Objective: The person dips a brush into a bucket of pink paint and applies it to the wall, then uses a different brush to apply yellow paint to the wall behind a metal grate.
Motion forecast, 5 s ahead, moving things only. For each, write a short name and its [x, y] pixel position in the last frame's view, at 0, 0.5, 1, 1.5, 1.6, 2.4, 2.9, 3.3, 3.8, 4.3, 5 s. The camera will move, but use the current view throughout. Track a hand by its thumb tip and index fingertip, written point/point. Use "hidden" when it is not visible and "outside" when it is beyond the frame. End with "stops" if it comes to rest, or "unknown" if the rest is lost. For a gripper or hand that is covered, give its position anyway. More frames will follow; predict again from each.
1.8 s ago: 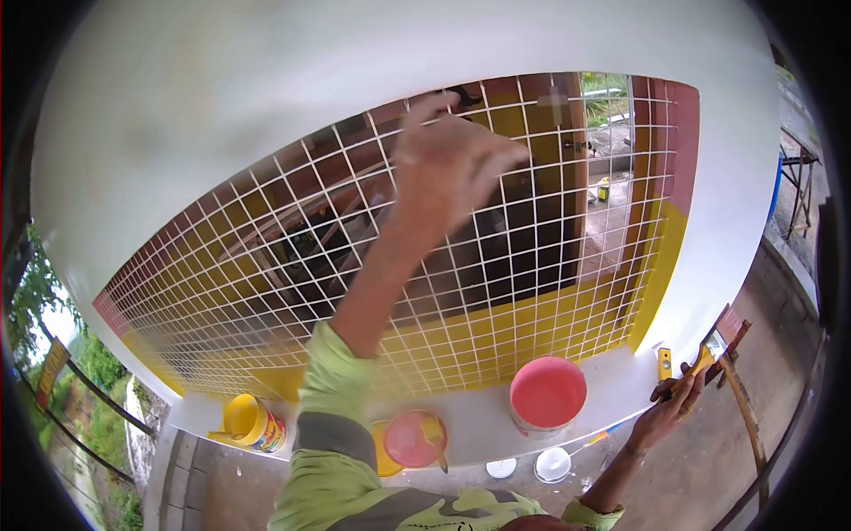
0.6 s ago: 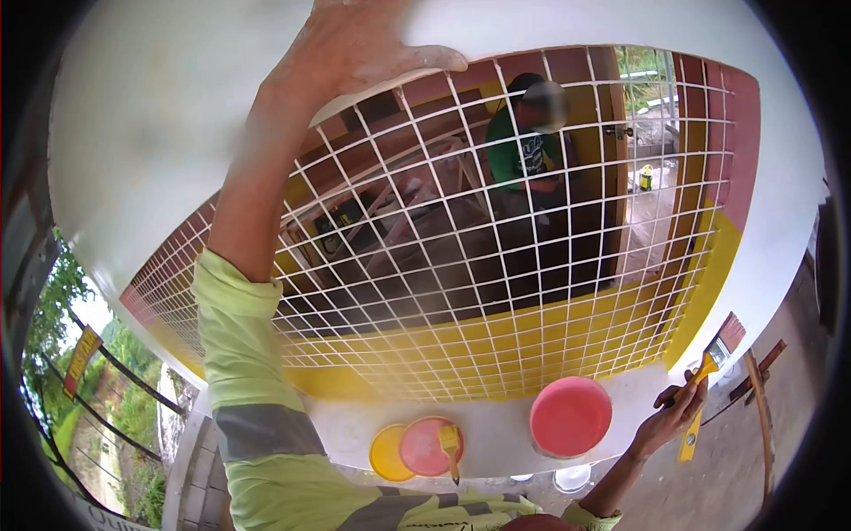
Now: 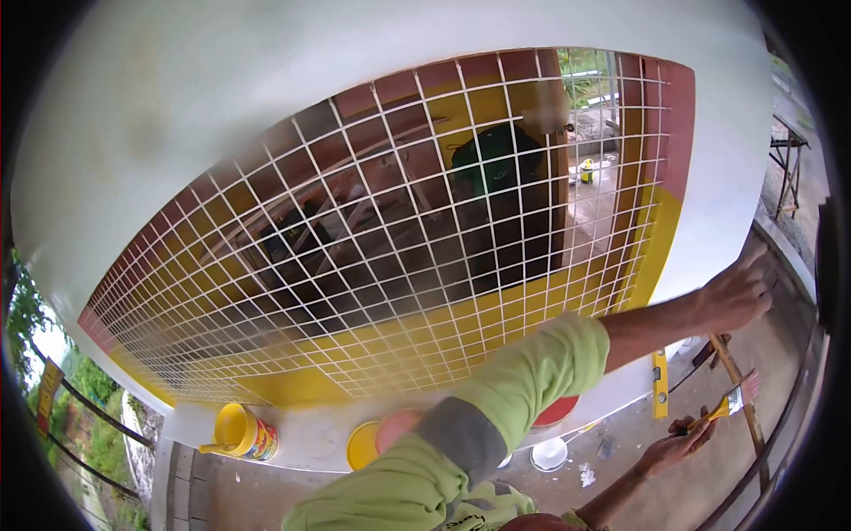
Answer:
yellow-handled paintbrush with pink bristles: [723, 408] [692, 361] [573, 312] [540, 370] [542, 379] [557, 377] [563, 403] [565, 404] [572, 413] [478, 300] [357, 154]
left hand: [750, 319]/[755, 295] [500, 310]/[500, 311] [287, 268]/[273, 252] [291, 265]/[285, 251] [291, 265]/[285, 250] [290, 269]/[280, 256] [284, 268]/[277, 264] [288, 266]/[280, 261] [292, 269]/[276, 254] [303, 288]/[276, 255] [293, 316]/[277, 261]
right hand: [708, 423]/[713, 411] [676, 384]/[686, 368] [587, 335]/[585, 315] [550, 367]/[549, 361] [543, 378]/[548, 371] [572, 380]/[570, 370] [575, 414]/[577, 404] [576, 416]/[575, 407] [573, 428]/[578, 423] [485, 327]/[487, 303] [354, 195]/[366, 169]

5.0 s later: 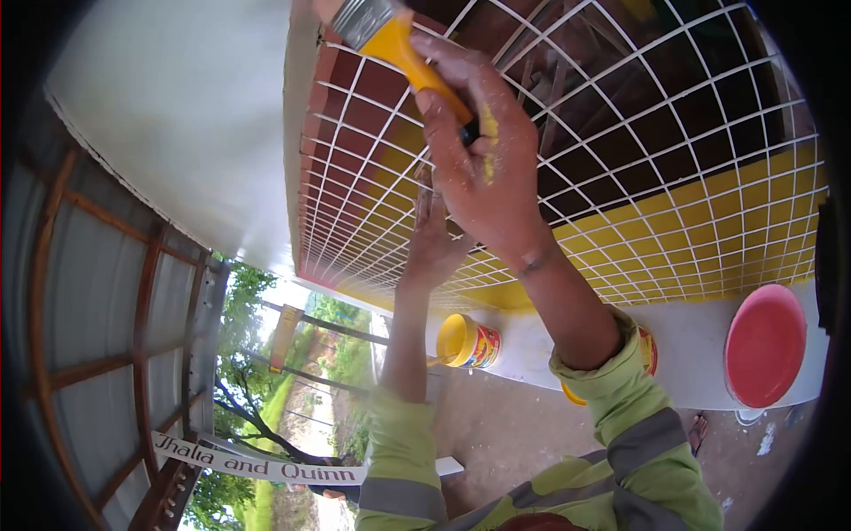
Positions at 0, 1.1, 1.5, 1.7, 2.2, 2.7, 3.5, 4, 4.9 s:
yellow-handled paintbrush with pink bristles: [390, 41] outside [457, 11] [358, 82] [390, 42] [371, 131] [379, 142] [353, 74] [398, 67]
left hand: [478, 241]/[443, 182] [475, 238]/[437, 179] [477, 237]/[436, 178] [477, 238]/[451, 198] [483, 232]/[433, 171] [488, 242]/[448, 177] [479, 237]/[446, 183] [488, 230]/[429, 169] [478, 236]/[435, 181]
right hand: [430, 98]/[423, 52] [457, 60]/[465, 4] [492, 72]/[499, 19] [397, 130]/[387, 84] [446, 80]/[420, 35] [419, 163]/[399, 128] [436, 167]/[403, 139] [402, 101]/[375, 56] [431, 123]/[427, 77]

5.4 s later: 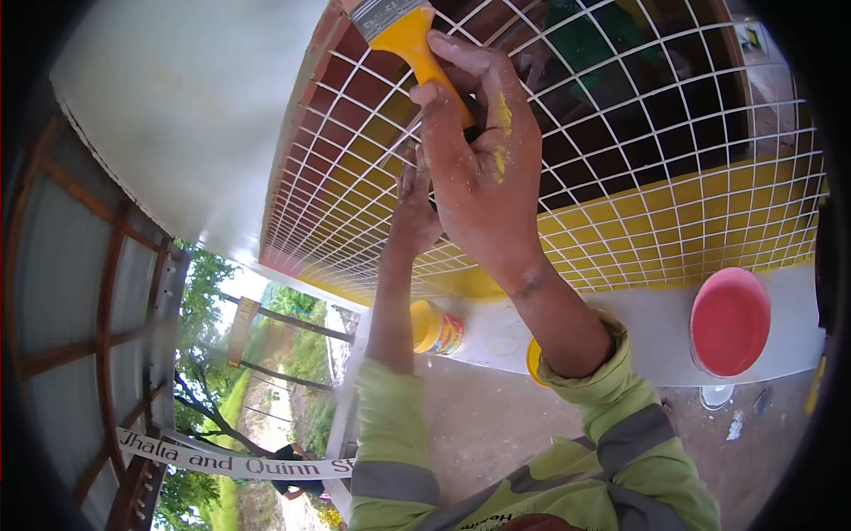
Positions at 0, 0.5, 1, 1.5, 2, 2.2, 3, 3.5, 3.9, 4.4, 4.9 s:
yellow-handled paintbrush with pink bristles: [404, 36] [437, 60] [378, 67] [363, 106] [385, 77] [384, 82] [365, 96] [347, 109] [339, 120] [331, 127] [384, 82]
left hand: [465, 202]/[417, 147] [464, 202]/[413, 148] [468, 202]/[417, 145] [462, 202]/[422, 147] [460, 211]/[430, 164] [459, 213]/[431, 164] [458, 209]/[442, 167] [455, 215]/[435, 182] [465, 215]/[432, 178] [464, 205]/[420, 161] [463, 204]/[431, 164]
right hand: [439, 96]/[445, 46] [457, 121]/[466, 74] [397, 124]/[405, 75] [386, 145]/[386, 108] [403, 121]/[407, 88] [402, 127]/[406, 94] [388, 137]/[385, 105] [375, 147]/[362, 119] [365, 154]/[353, 128] [359, 162]/[346, 137] [394, 127]/[403, 93]

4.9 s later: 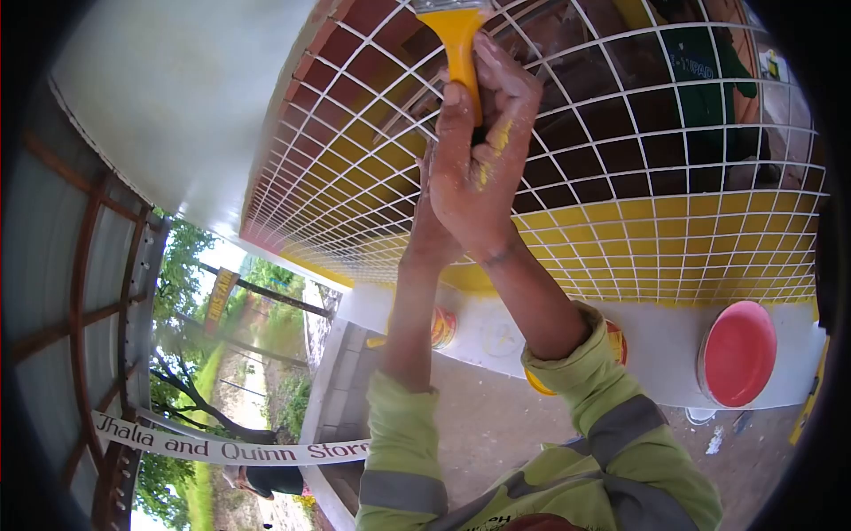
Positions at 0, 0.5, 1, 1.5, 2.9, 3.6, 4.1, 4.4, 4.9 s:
yellow-handled paintbrush with pink bristles: [455, 25] [427, 71] [388, 112] [480, 27] [340, 98] [327, 113] [378, 84] [338, 91] [352, 146]
left hand: [503, 202]/[466, 147] [495, 195]/[471, 147] [499, 202]/[477, 148] [500, 206]/[457, 135] [500, 202]/[450, 135] [499, 197]/[451, 132] [494, 199]/[451, 135] [493, 197]/[449, 131] [491, 204]/[460, 139]
right hand: [457, 91]/[482, 46] [455, 119]/[448, 78] [434, 147]/[416, 111] [475, 98]/[502, 49] [364, 151]/[351, 111] [363, 166]/[343, 124] [390, 139]/[404, 95] [354, 133]/[356, 95] [393, 166]/[370, 137]

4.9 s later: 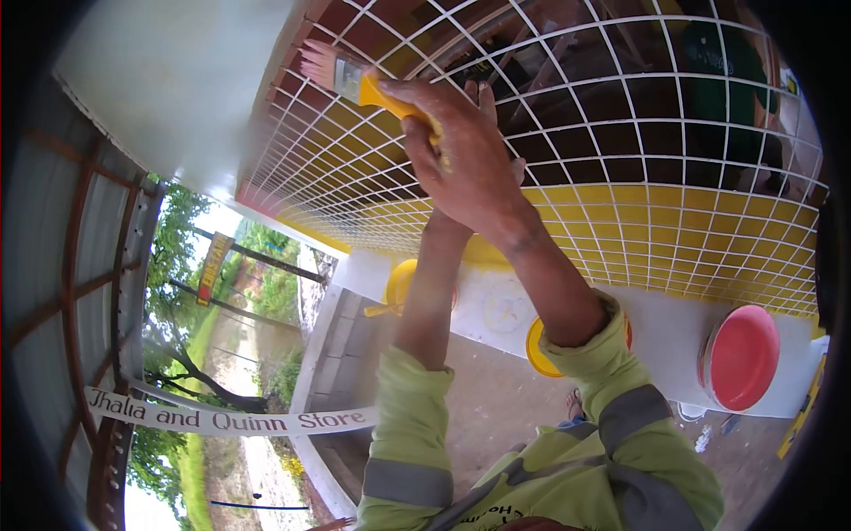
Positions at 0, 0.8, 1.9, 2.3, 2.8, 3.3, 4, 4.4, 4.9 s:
yellow-handled paintbrush with pink bristles: [372, 90] [378, 11] [379, 30] [374, 23] [368, 25] [375, 21] [420, 8] outside [394, 39]
left hand: [518, 172]/[491, 98] [507, 168]/[502, 117] [506, 167]/[503, 119] [507, 169]/[501, 118] [514, 168]/[502, 111] [518, 164]/[503, 101] [518, 164]/[496, 90] unknown
right hand: [419, 117]/[396, 81] [436, 41]/outside [432, 60]/[415, 10] [423, 44]/outside [435, 43]/[413, 4] [435, 33]/[421, 2] [469, 20]/outside [519, 8]/outside [455, 61]/[425, 26]

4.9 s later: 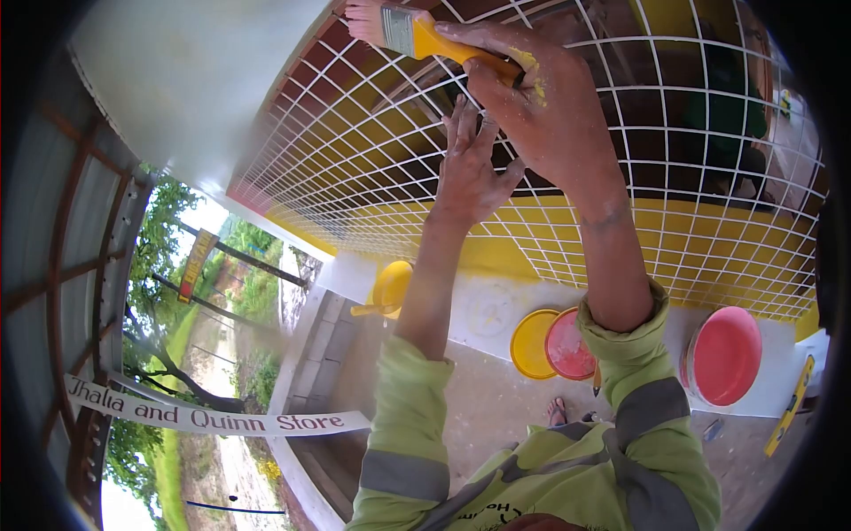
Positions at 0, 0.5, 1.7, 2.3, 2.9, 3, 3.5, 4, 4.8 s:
yellow-handled paintbrush with pink bristles: [428, 38] [428, 19] [452, 35] [429, 22] [444, 10] [449, 8] [462, 32] [488, 16] [485, 32]
left hand: [514, 167]/[503, 107] [517, 166]/[493, 92] [520, 164]/[494, 90] [518, 166]/[494, 93] [519, 164]/[493, 93] [520, 164]/[493, 91] [519, 163]/[492, 90] [517, 165]/[493, 92] [517, 167]/[493, 98]
right hand: [478, 63]/[455, 31] [480, 52]/[467, 14] [507, 72]/[484, 32] [485, 48]/[466, 11] [509, 36]/[490, 2] [511, 31]/outside [516, 71]/[492, 29] [540, 54]/[528, 17] [529, 80]/[515, 38]

